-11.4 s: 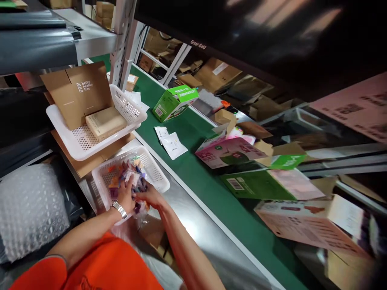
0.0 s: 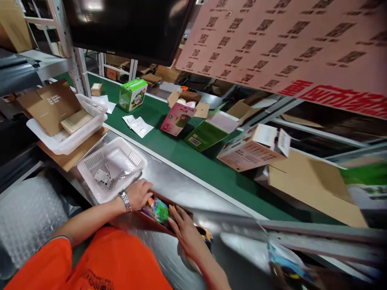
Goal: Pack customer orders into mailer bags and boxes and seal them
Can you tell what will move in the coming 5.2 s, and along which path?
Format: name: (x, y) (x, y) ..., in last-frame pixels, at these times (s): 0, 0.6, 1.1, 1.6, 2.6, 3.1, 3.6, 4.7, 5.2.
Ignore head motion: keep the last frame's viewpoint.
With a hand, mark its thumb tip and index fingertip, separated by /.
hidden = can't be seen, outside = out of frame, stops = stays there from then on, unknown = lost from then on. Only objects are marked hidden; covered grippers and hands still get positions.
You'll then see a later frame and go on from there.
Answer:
bunch of small colorful packets: (158, 210) (162, 214) (162, 214) (162, 214) (162, 214) (172, 217) (162, 216) (159, 214) (162, 213)
flat pink packets: (119, 168) (120, 165) (113, 170) (106, 172) (142, 169) (212, 213) (168, 209) hidden hidden
left hand: (148, 192)/(150, 185) (116, 180)/(116, 170) (106, 176)/(108, 174) (93, 176)/(96, 178) (132, 168)/(130, 162) (177, 230)/(178, 211) (167, 233)/(169, 224) (164, 233)/(167, 229) (169, 232)/(169, 222)
right hand: (170, 218)/(167, 207) (168, 200)/(165, 190) (130, 171)/(127, 172) (120, 174)/(124, 173) (162, 162)/(160, 166) (218, 218)/(213, 211) (185, 225)/(173, 217) (175, 215)/(166, 211) (181, 222)/(170, 212)

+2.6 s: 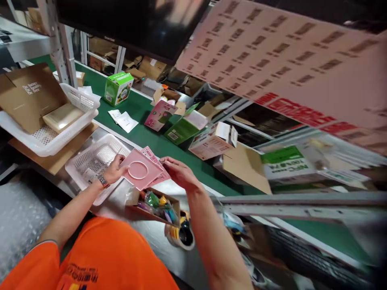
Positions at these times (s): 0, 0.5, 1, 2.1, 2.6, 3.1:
flat pink packets: (144, 168) (206, 204) (164, 203) hidden hidden hidden
left hand: (129, 166)/(126, 160) (170, 219)/(169, 201) (159, 222)/(160, 213) (157, 222)/(158, 218) (162, 221)/(160, 211) (151, 211)/(153, 206)
right hand: (162, 161)/(157, 164) (207, 205)/(201, 199) (176, 213)/(165, 208) (165, 204)/(157, 202) (171, 210)/(161, 203) (177, 213)/(176, 212)

